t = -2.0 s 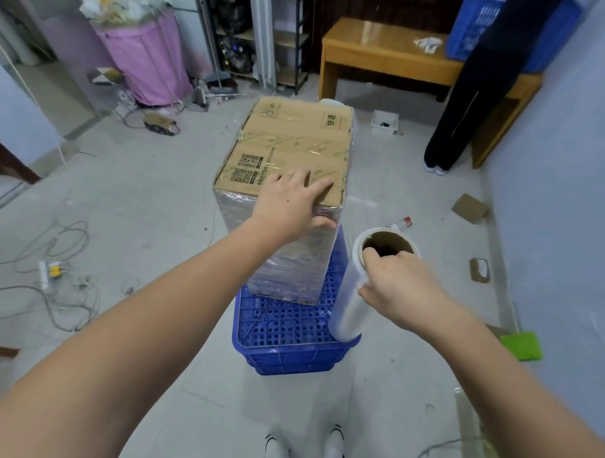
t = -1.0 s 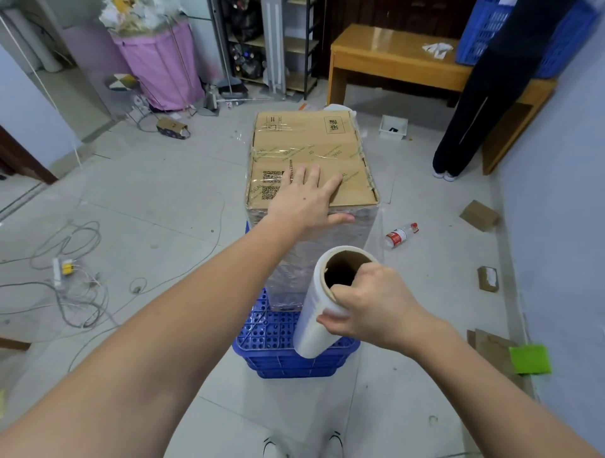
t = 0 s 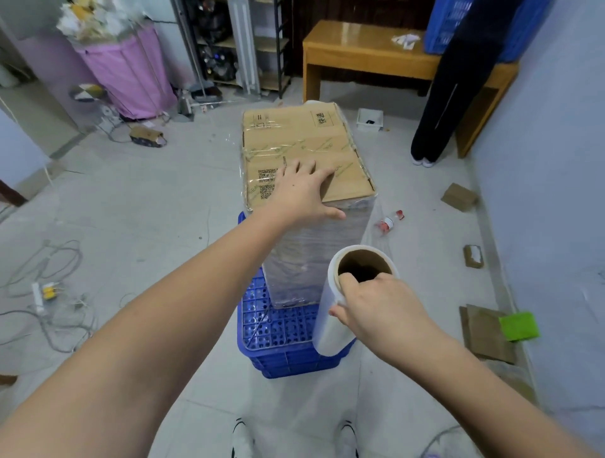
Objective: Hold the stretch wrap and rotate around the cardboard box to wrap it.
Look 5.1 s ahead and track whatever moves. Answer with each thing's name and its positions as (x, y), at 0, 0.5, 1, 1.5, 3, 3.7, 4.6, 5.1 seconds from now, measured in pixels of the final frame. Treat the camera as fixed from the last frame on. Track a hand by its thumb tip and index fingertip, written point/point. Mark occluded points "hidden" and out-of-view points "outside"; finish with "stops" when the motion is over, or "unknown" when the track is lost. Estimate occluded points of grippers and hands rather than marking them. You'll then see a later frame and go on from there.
roll of clear stretch wrap: (348, 298) (318, 288) (316, 289) (263, 287) (248, 284) (235, 265) (191, 260) (178, 253)
left hand: (346, 214)/(331, 170) (278, 227)/(301, 187) (284, 217)/(304, 186) (307, 213)/(319, 186) (279, 230)/(317, 184) (264, 224)/(309, 185) (276, 223)/(318, 187) (277, 226)/(318, 188)
right hand: (324, 296)/(344, 284) (302, 270)/(341, 288) (309, 273)/(341, 286) (262, 290)/(288, 298) (228, 270)/(258, 269) (238, 239)/(251, 269) (177, 266)/(191, 281) (150, 247)/(180, 255)

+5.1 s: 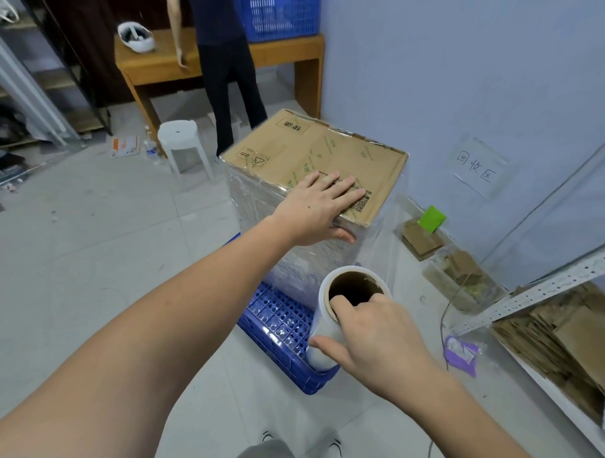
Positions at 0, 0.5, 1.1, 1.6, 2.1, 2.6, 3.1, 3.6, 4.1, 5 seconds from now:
roll of clear stretch wrap: (340, 316) (322, 308) (305, 305) (288, 301) (241, 301) (231, 301) (215, 289) (220, 281) (229, 279) (182, 246)
left hand: (355, 238)/(360, 186) (351, 236)/(364, 183) (279, 206)/(314, 168) (300, 202)/(325, 169) (301, 211)/(324, 174) (297, 212)/(322, 175) (293, 188)/(308, 184) (239, 208)/(294, 183) (260, 204)/(298, 185) (270, 215)/(308, 193)
right hand: (305, 335)/(341, 317) (316, 308)/(328, 305) (299, 280)/(326, 310) (278, 311)/(294, 322) (225, 317)/(243, 322) (207, 308)/(226, 314) (220, 283)/(233, 276) (237, 260)/(241, 274) (239, 266)/(235, 287) (166, 252)/(175, 254)

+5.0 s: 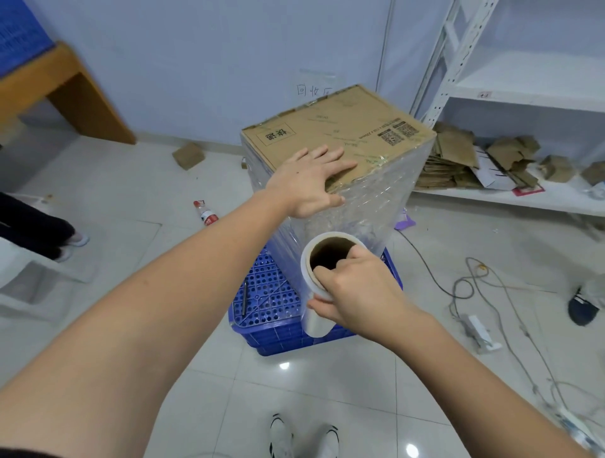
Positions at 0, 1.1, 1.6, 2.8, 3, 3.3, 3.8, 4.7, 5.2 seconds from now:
roll of clear stretch wrap: (327, 281) (295, 273) (301, 271) (226, 267) (227, 269) (214, 256) (209, 228) (210, 226) (204, 217)
left hand: (345, 197)/(355, 157) (285, 217)/(332, 173) (295, 209)/(333, 170) (302, 224)/(338, 176) (292, 224)/(336, 173) (269, 192)/(314, 159) (262, 170)/(302, 148) (284, 181)/(320, 157) (280, 182)/(314, 158)
right hand: (314, 303)/(335, 290) (295, 246)/(307, 269) (285, 243)/(314, 269) (198, 257)/(230, 258) (211, 257)/(231, 255) (193, 234)/(233, 245) (201, 202)/(224, 229) (210, 218)/(213, 234) (193, 211)/(202, 229)

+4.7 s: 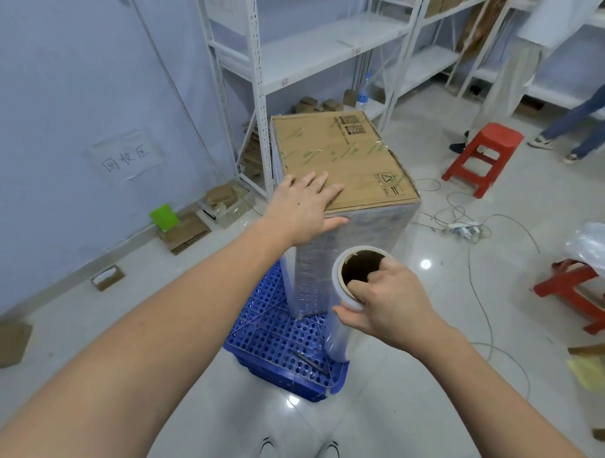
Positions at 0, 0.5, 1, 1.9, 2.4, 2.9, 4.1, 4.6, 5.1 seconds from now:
roll of clear stretch wrap: (352, 302) (336, 304) (332, 302) (287, 282) (258, 272) (246, 275) (237, 263) (206, 247) (197, 229)
left hand: (348, 216)/(340, 180) (341, 221)/(333, 185) (339, 225)/(332, 186) (293, 231)/(329, 191) (308, 228)/(341, 188) (306, 224)/(339, 186) (291, 234)/(339, 194) (308, 227)/(357, 195) (304, 230)/(352, 198)
right hand: (337, 300)/(369, 302) (317, 313)/(348, 313) (297, 311)/(327, 301) (282, 260)/(301, 280) (245, 282)/(262, 287) (227, 294)/(246, 295) (216, 243)/(249, 264) (201, 251)/(202, 262) (186, 234)/(191, 240)

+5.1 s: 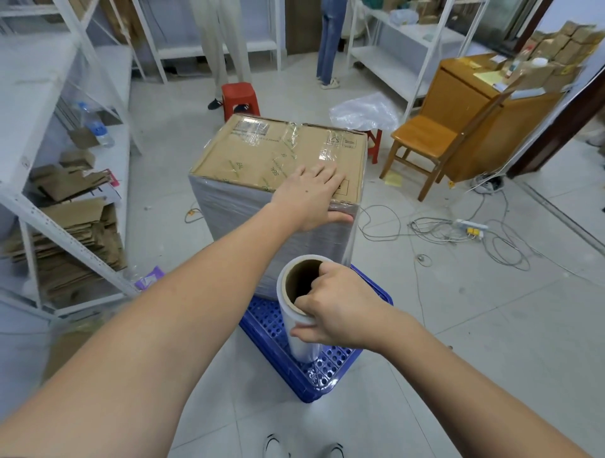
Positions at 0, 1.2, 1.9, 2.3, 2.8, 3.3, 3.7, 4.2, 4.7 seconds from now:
roll of clear stretch wrap: (305, 307) (274, 300) (254, 308) (237, 301) (212, 306) (202, 292) (207, 291) (163, 272) (146, 258)
left hand: (352, 216)/(341, 168) (253, 220)/(291, 178) (296, 210)/(315, 181) (294, 218)/(310, 189) (289, 219)/(307, 187) (231, 223)/(275, 201) (198, 233)/(252, 197) (202, 240)/(264, 201) (201, 241)/(259, 200)
right hand: (297, 326)/(325, 314) (283, 279)/(293, 282) (254, 315)/(274, 315) (223, 317)/(240, 312) (190, 280)/(228, 281) (216, 264)/(214, 292) (219, 261)/(226, 295) (164, 283)/(156, 285) (145, 256)/(145, 255)

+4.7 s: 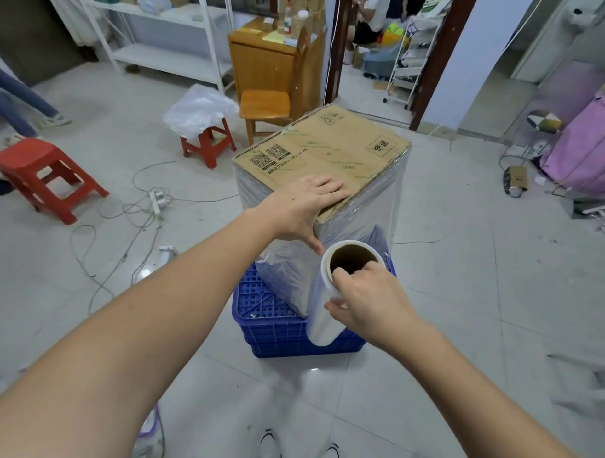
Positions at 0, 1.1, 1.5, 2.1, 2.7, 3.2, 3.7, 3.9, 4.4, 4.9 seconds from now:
roll of clear stretch wrap: (338, 291) (322, 289) (279, 289) (267, 290) (253, 274) (251, 262) (220, 251) (220, 251) (208, 252) (220, 249)
left hand: (327, 255)/(348, 186) (302, 230)/(333, 182) (315, 232)/(343, 186) (317, 235)/(344, 184) (284, 213)/(330, 179) (288, 208)/(328, 181) (296, 207)/(333, 181) stops
right hand: (324, 296)/(343, 286) (310, 281)/(341, 290) (269, 300)/(285, 297) (233, 293)/(269, 291) (251, 276)/(256, 266) (250, 244)/(259, 269) (204, 266)/(212, 265) (204, 267)/(213, 259) (205, 224)/(217, 243) (226, 236)/(216, 252)

